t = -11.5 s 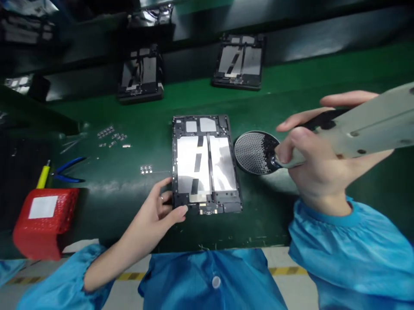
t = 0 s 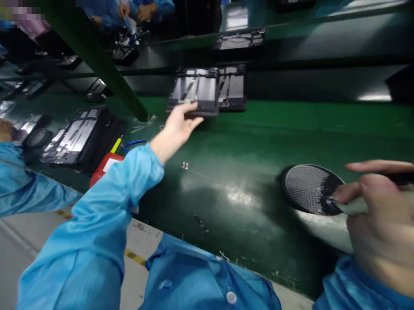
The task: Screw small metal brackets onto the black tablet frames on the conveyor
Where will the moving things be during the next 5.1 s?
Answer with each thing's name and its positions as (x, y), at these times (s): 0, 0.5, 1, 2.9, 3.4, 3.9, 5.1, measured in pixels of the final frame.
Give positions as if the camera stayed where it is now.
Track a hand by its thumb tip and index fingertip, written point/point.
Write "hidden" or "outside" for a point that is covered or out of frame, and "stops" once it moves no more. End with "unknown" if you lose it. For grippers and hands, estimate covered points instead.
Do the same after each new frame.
black tablet frame: (195, 91) (246, 168) stops
grey electric screwdriver: hidden hidden outside hidden hidden (219, 160) (210, 160)
left hand: (197, 105)/(195, 104) (258, 235)/(258, 241) (192, 168)/(185, 160) (220, 173)/(217, 166) (221, 179)/(224, 174) (219, 182)/(223, 168) (220, 183)/(215, 176)

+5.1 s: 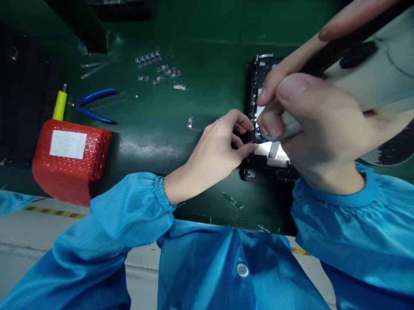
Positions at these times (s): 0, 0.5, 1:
left hand: (252, 146)/(249, 136) (250, 145)/(248, 128) (259, 143)/(242, 126)
right hand: (210, 100)/(247, 27) (254, 103)/(268, 52) unknown

